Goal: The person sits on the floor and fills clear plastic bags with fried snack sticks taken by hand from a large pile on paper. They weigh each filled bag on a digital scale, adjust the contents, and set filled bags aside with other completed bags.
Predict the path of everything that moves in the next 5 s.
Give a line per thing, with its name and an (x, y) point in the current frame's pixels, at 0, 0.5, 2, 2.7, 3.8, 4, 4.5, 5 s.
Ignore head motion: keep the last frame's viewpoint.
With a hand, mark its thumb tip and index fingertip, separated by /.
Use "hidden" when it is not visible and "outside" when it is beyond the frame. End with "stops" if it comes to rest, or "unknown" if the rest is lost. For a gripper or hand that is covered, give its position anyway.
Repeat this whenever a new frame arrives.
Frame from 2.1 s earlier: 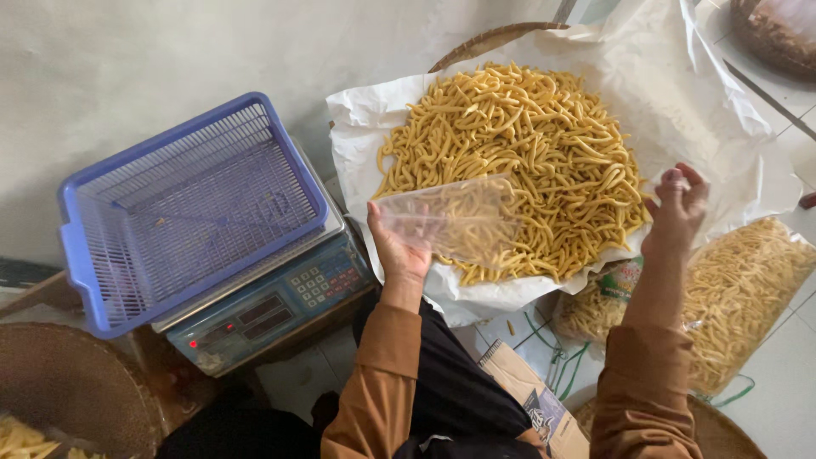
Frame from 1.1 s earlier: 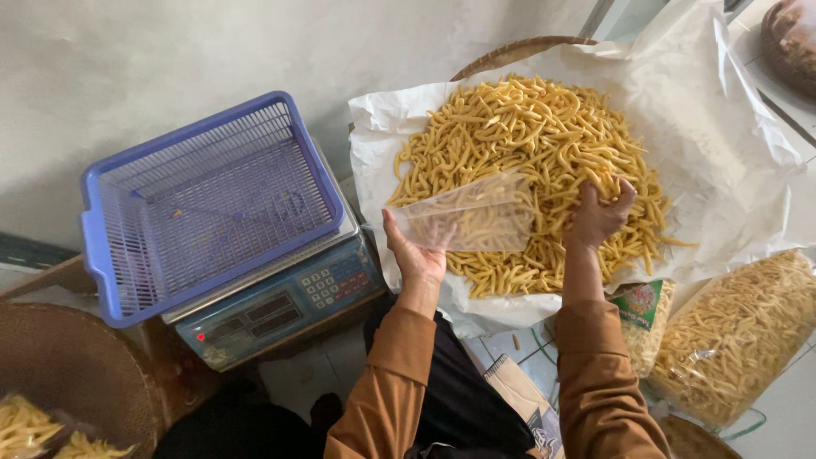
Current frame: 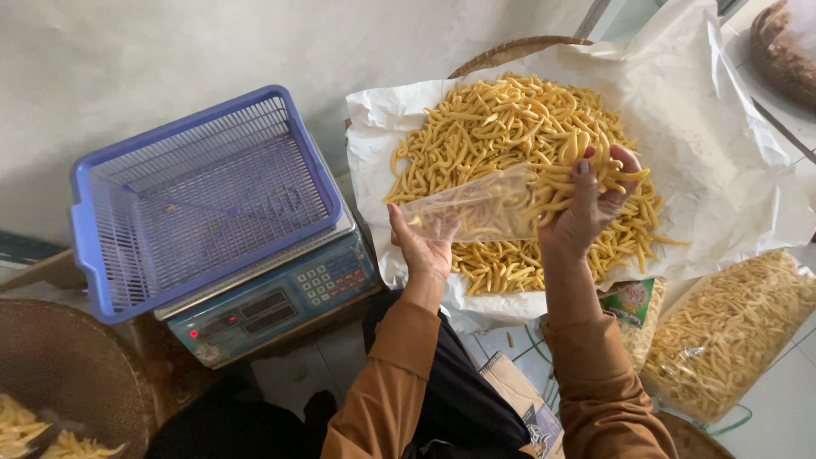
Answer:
clear plastic snack bag: (467, 209) (466, 209) (474, 213) (444, 200) (474, 206) stops
handful of fried snack sticks: hidden hidden hidden hidden (585, 187) (603, 178) (592, 156) (523, 174)
left hand: (391, 207)/(395, 211) (388, 209)/(393, 212) (390, 206)/(419, 190) (370, 217)/(415, 190) (385, 210)/(421, 196) stops
right hand: (585, 164)/(619, 154) (579, 159)/(613, 148) (507, 197)/(505, 190) (610, 190)/(647, 186) (562, 177)/(589, 167) (600, 161)/(624, 157) (590, 142)/(624, 123) (569, 159)/(559, 158)

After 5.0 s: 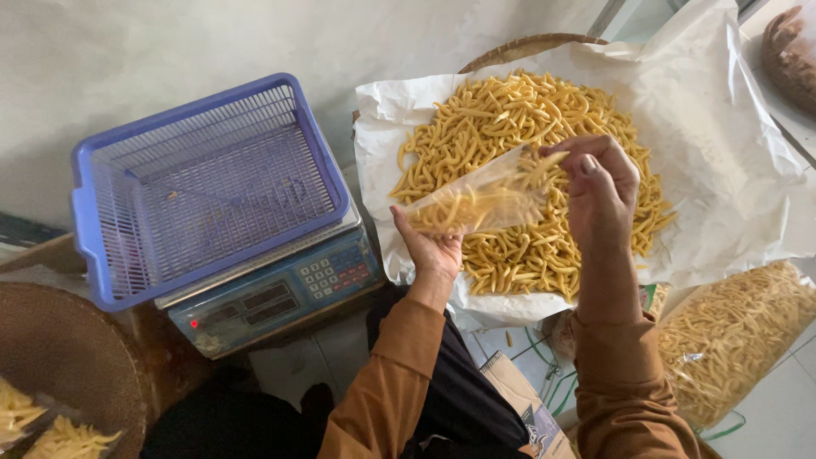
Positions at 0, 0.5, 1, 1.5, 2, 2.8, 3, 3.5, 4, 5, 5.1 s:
clear plastic snack bag: (478, 199) (471, 201) (450, 194) (465, 197) (482, 200) (488, 202) (489, 197) (489, 208) (513, 196) (518, 213) (519, 211)
handful of fried snack sticks: hidden hidden hidden (543, 210) (600, 187) (588, 159) (558, 167) hidden hidden hidden hidden
left hand: (389, 207)/(425, 188) (385, 208)/(426, 184) (374, 218)/(415, 188) (383, 215)/(423, 191) (390, 205)/(426, 187) (396, 207)/(426, 190) (394, 204)/(428, 187) (404, 201)/(444, 189) (448, 194)/(469, 187) (438, 196)/(470, 185) (444, 198)/(472, 185)
right hand: (582, 160)/(571, 159) (552, 184)/(540, 177) (513, 240)/(560, 191) (515, 232)/(536, 192) (610, 171)/(632, 159) (590, 150)/(626, 123) (600, 152)/(611, 131) (527, 206)/(519, 194) (554, 193)/(531, 153) (533, 240)/(493, 195) (536, 237)/(498, 197)

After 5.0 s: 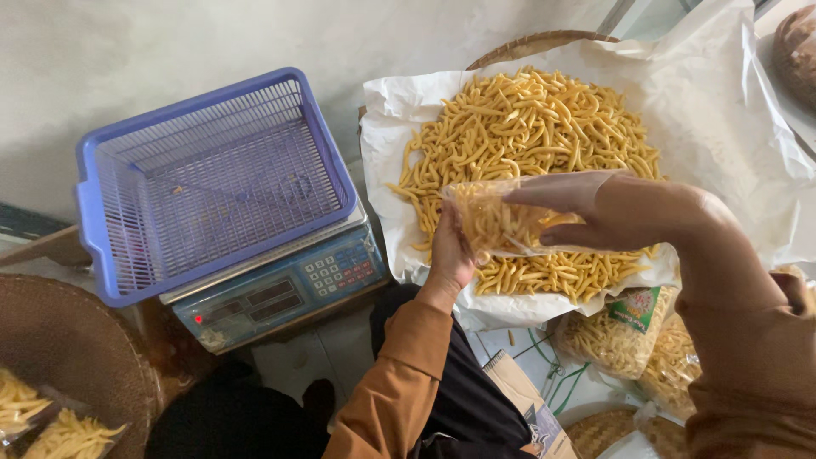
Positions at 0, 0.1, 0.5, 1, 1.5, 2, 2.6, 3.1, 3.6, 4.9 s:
clear plastic snack bag: (525, 213) (526, 211) (534, 191) (517, 182) (511, 176) (509, 173) (511, 171) (514, 174) (525, 183) (531, 179)
handful of fried snack sticks: hidden hidden hidden hidden hidden hidden (607, 197) (628, 190) (717, 107) (565, 145)
left hand: (444, 194)/(476, 183) (450, 197)/(478, 184) (458, 203)/(480, 190) (445, 206)/(469, 192) (440, 207)/(463, 193) (444, 204)/(459, 191) (451, 199)/(459, 187) (461, 199)/(461, 184) (471, 203)/(463, 185) (466, 197)/(491, 181)
right hand: (541, 241)/(502, 195) (545, 239)/(507, 198) (701, 171)/(682, 142) (614, 209)/(655, 205) (667, 242)/(696, 228) (615, 216)/(667, 213) (576, 198)/(615, 174) (608, 181)/(622, 175) (697, 122)/(739, 105) (585, 132)/(567, 116)

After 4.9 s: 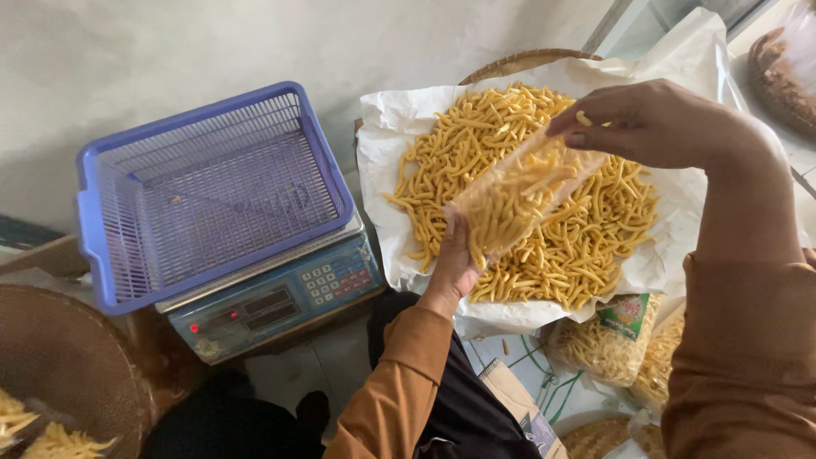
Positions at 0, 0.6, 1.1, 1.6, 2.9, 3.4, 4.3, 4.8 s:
clear plastic snack bag: (523, 189) (509, 171) (513, 162) (513, 171) (524, 190) (536, 194) (505, 190) (506, 223)
small bunch of fried snack sticks: hidden hidden hidden (534, 227) (609, 151) (607, 138) hidden hidden
left hand: (460, 206)/(484, 191) (452, 204)/(483, 191) (450, 205)/(479, 198) (448, 206)/(469, 194) (460, 204)/(476, 191) (468, 207)/(484, 195) (477, 216)/(504, 222) (483, 232)/(520, 248)
right hand: (574, 143)/(556, 128) (567, 134)/(556, 118) (600, 159)/(605, 148) (520, 239)/(531, 213) (638, 158)/(622, 139) (630, 136)/(617, 122) (582, 163)/(554, 125) (557, 218)/(536, 193)

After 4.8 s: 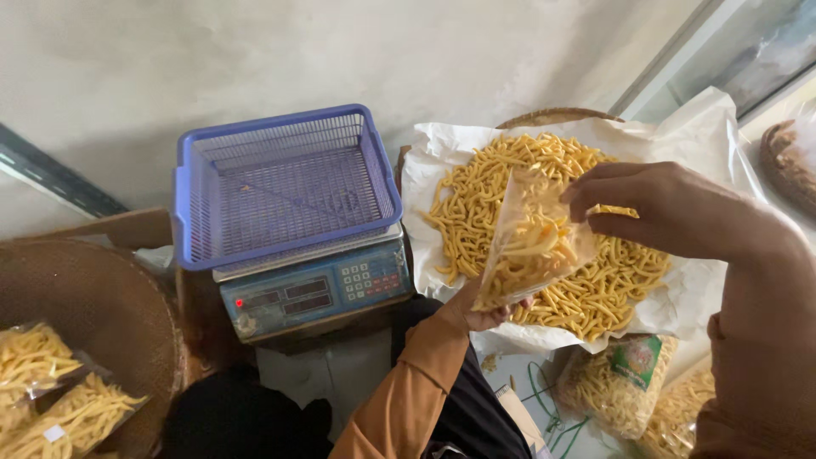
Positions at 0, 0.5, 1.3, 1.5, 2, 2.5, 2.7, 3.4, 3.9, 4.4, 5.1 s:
clear plastic snack bag: (533, 240) (400, 207) (316, 207) (316, 207) (316, 207) (316, 207) (316, 207) (320, 205) (314, 205) (322, 210) (312, 196)
left hand: (507, 255)/(540, 273) (290, 299)/(344, 292) (188, 324)/(207, 316) (173, 341)/(191, 332) (184, 335)/(197, 330) (203, 324)/(212, 320) (234, 294)/(225, 283) (315, 236)/(320, 227) (303, 238)/(306, 224) (311, 250)/(321, 236) (222, 303)/(215, 295)
right hand: (583, 232)/(565, 210) (465, 134)/(465, 123) (405, 209)/(371, 194) (483, 228)/(476, 205) (534, 290)/(542, 252) (553, 253)/(556, 250) (554, 218)/(558, 213) (331, 205)/(315, 199) (340, 230)/(323, 226) (348, 222)/(314, 216) (511, 259)/(509, 254)

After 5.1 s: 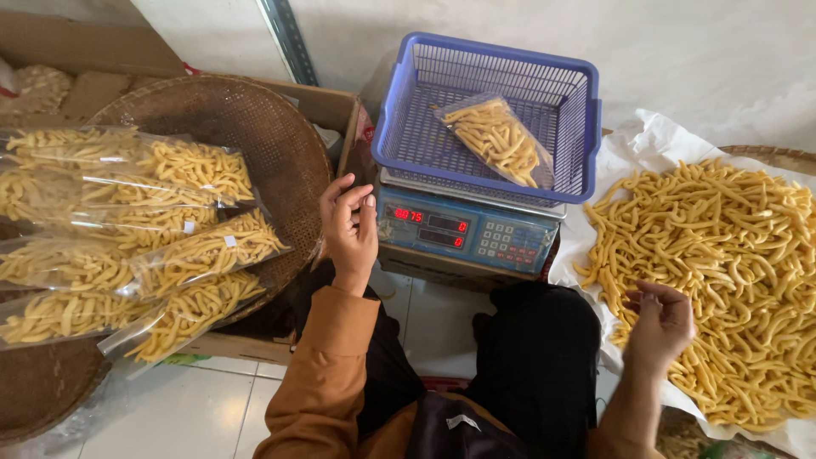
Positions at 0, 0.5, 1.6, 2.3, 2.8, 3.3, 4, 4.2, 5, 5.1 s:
clear plastic snack bag: (495, 139) (495, 139) (398, 43) (160, 125) (140, 140) hidden hidden hidden hidden hidden
left hand: (372, 199)/(371, 190) (427, 189)/(431, 178) outside (98, 83)/(106, 88) (48, 117)/(16, 118) (271, 137)/(256, 125) (598, 388)/(638, 371) (580, 381)/(629, 373) (603, 364)/(619, 363) (604, 365)/(619, 364)
right hand: (649, 293)/(651, 287) (591, 283)/(594, 281) (575, 277)/(576, 274) (593, 257)/(599, 256) (576, 277)/(576, 276) (562, 282)/(566, 276) (635, 398)/(641, 398) (638, 381)/(645, 383) (610, 380)/(619, 373) (610, 380)/(617, 371)

